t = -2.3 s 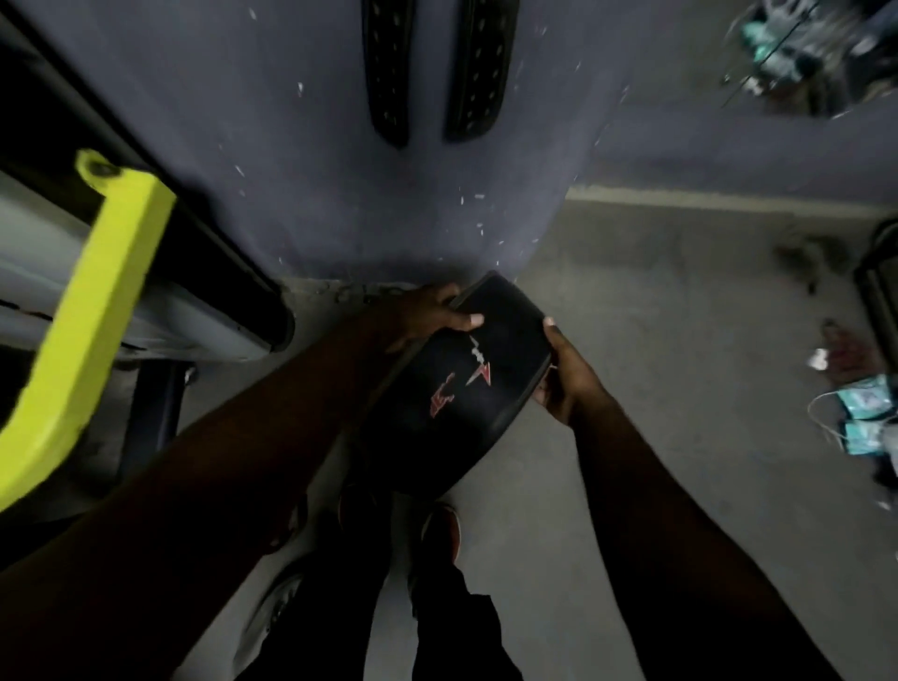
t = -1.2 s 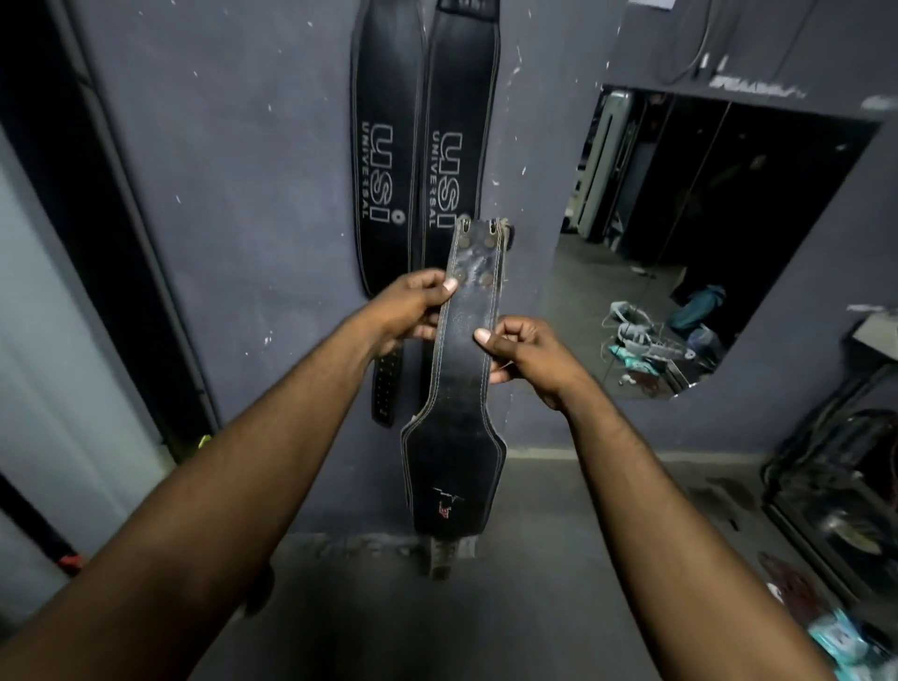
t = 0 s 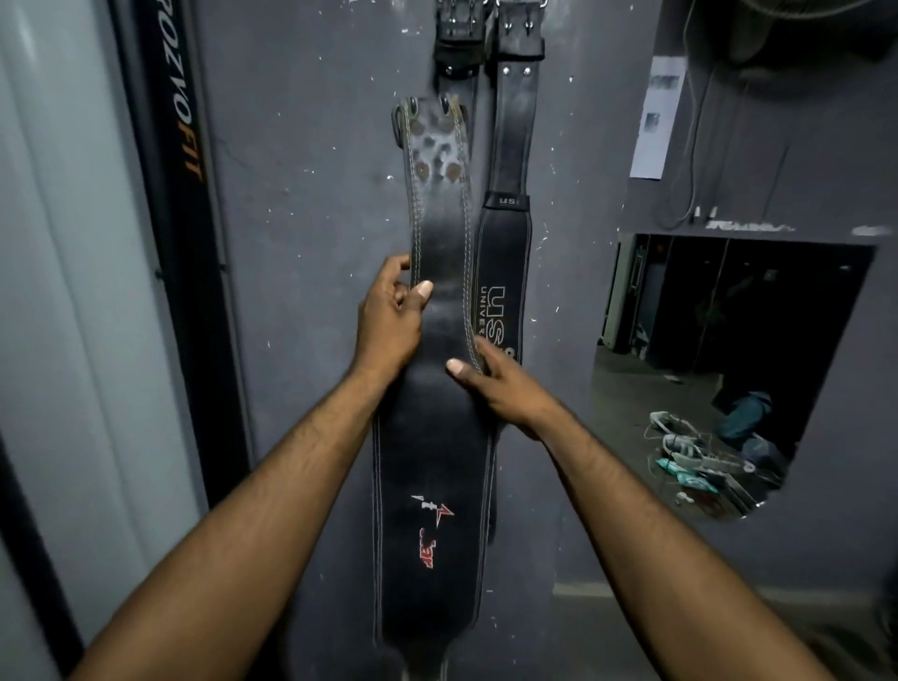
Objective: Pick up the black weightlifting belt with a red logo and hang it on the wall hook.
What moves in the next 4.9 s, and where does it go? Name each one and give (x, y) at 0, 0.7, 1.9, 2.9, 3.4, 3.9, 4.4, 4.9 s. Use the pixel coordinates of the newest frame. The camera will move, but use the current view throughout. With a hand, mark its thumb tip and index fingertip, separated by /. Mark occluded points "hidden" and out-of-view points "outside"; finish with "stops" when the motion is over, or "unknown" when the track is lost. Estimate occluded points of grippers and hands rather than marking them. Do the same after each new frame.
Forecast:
black weightlifting belt with red logo: (432, 506) (464, 480) (465, 471) (471, 494) (462, 484) (465, 476) (481, 493) (473, 554)
left hand: (423, 282)/(422, 264) (440, 261)/(433, 245) (479, 248)/(485, 225) (488, 364)/(472, 329) (469, 430)/(469, 386) (449, 445)/(446, 411) (466, 410)/(455, 435) (500, 311)/(501, 318)
right hand: (449, 366)/(451, 343) (480, 413)/(487, 388) (499, 355)/(496, 345) (517, 287)/(521, 286) (536, 292)/(536, 289) (510, 278)/(511, 275) (512, 286)/(512, 282) (532, 275)/(510, 300)

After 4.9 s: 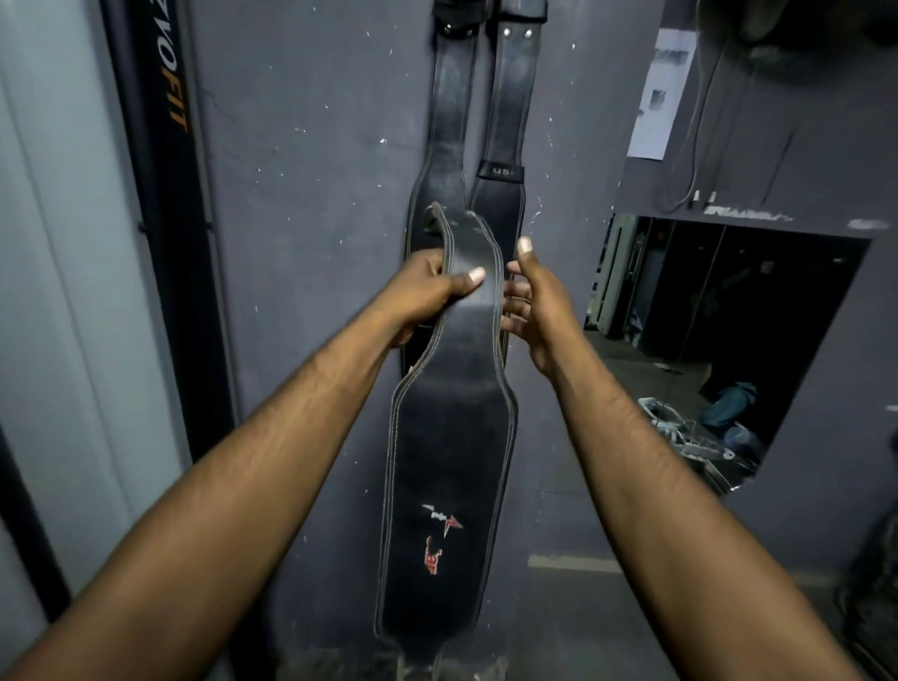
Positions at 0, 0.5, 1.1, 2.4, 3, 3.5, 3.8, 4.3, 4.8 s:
black weightlifting belt with red logo: (443, 513) (435, 554) (443, 488) (401, 241) (398, 277) (402, 285) (399, 284) (402, 286) (407, 282)
left hand: (482, 279)/(483, 286) (457, 261)/(447, 277) (434, 255)/(440, 253) outside (390, 122)/(389, 105) (395, 186)/(379, 146) (383, 225)/(377, 206) (378, 258)/(377, 245) (378, 295)/(374, 282)
right hand: (516, 244)/(494, 270) (459, 314)/(459, 286) (445, 270)/(465, 233) outside (405, 128)/(412, 98) (414, 182)/(425, 165) (403, 226)/(417, 212) (403, 258)/(410, 251) (408, 296)/(422, 296)

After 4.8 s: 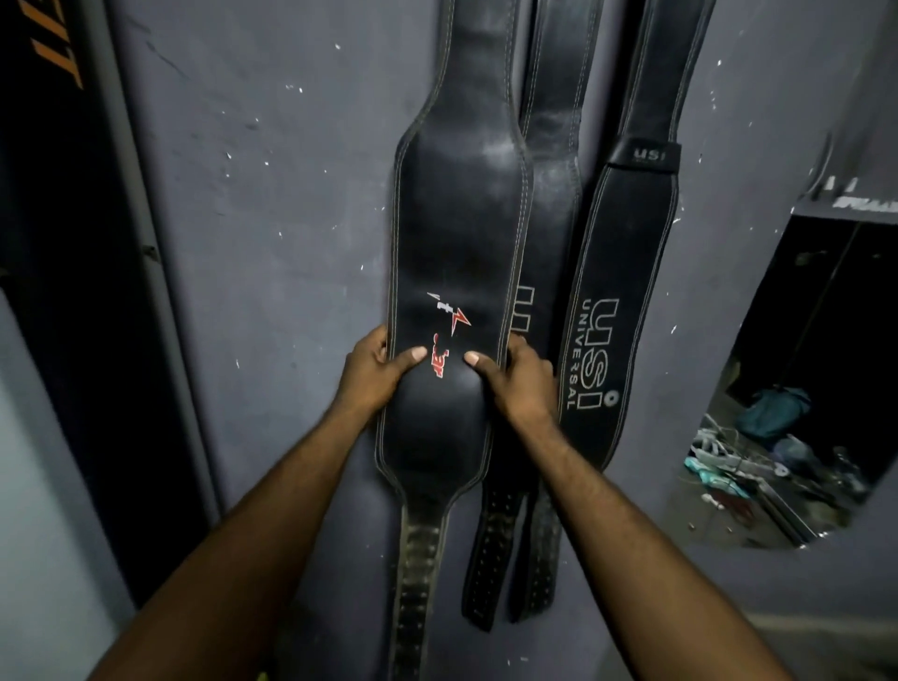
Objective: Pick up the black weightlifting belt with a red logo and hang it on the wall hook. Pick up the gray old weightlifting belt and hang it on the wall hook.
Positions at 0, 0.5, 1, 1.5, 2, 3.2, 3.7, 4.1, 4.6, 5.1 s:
black weightlifting belt with red logo: (450, 312) (454, 309) (415, 610) stops
left hand: (421, 350)/(414, 328) (418, 399)/(407, 385) outside outside unknown
right hand: (469, 353)/(487, 348) (467, 399)/(495, 409) (487, 648)/(498, 659) outside unknown

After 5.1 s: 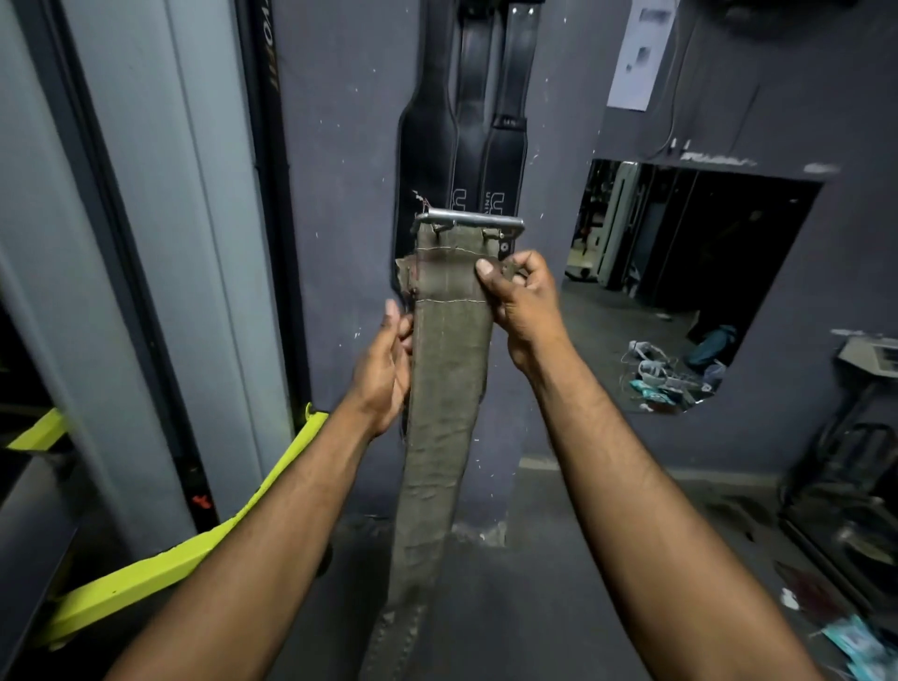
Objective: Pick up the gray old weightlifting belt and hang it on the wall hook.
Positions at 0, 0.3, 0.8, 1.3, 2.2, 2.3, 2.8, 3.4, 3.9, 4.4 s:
old gray weightlifting belt: (439, 421) (414, 413) (428, 402) (444, 404) (444, 386) (444, 392) (455, 394) (465, 377) (467, 391) (476, 374)
left hand: (407, 308)/(446, 317) (397, 275)/(403, 277) (406, 231)/(410, 227) (400, 225)/(408, 231) (401, 206)/(409, 209) (403, 207)/(410, 213) (456, 223)/(463, 226) (478, 300)/(466, 290) (460, 337)/(457, 311) (462, 399)/(454, 378)
right hand: (474, 275)/(501, 276) (439, 280)/(448, 291) (440, 301)/(448, 311) (449, 338)/(451, 324) (462, 419)/(462, 417) (463, 423)/(464, 428) (482, 226)/(477, 232) (521, 204)/(521, 201) (523, 205)/(525, 208) (539, 202)/(539, 202)

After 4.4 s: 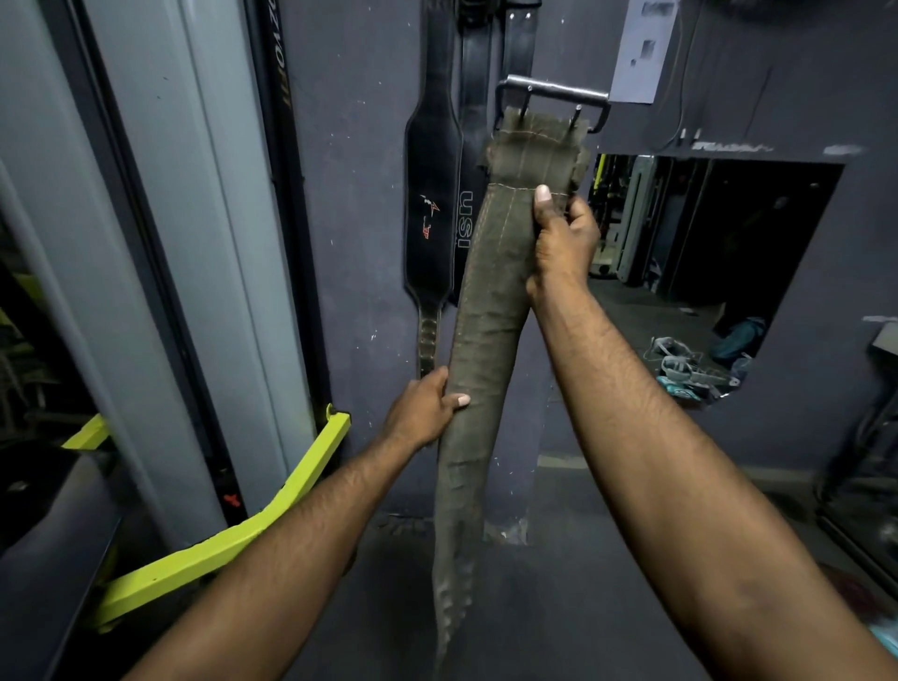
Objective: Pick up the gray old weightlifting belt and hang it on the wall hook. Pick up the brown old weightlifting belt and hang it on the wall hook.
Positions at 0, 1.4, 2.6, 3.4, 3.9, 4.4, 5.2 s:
old gray weightlifting belt: (480, 365) (484, 372) (410, 165) (411, 167) (399, 178) stops
left hand: (468, 390)/(460, 371) (476, 224)/(466, 195) outside (394, 34)/outside (400, 186)/(396, 167) (411, 322)/(416, 316) outside
right hand: (532, 198)/(533, 198) (519, 218)/(536, 197) outside (415, 21)/outside (417, 166)/(411, 153) (433, 316)/(430, 309) outside

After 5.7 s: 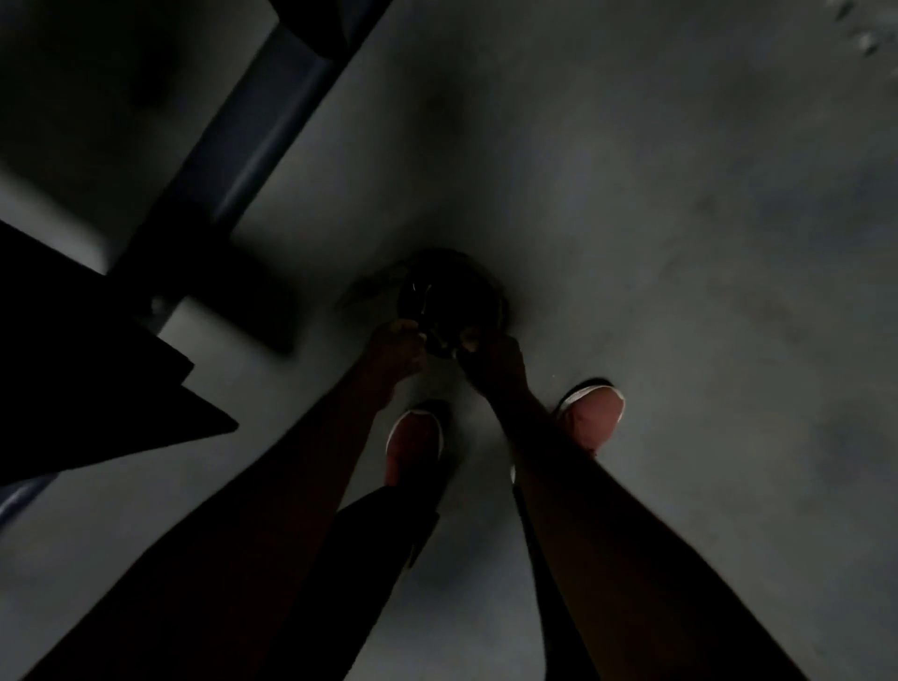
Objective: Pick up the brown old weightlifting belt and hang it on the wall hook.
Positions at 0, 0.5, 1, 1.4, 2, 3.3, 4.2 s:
left hand: (413, 340)/(418, 334) (423, 331)/(415, 310) unknown
right hand: (457, 351)/(463, 338) (466, 318)/(471, 303) unknown

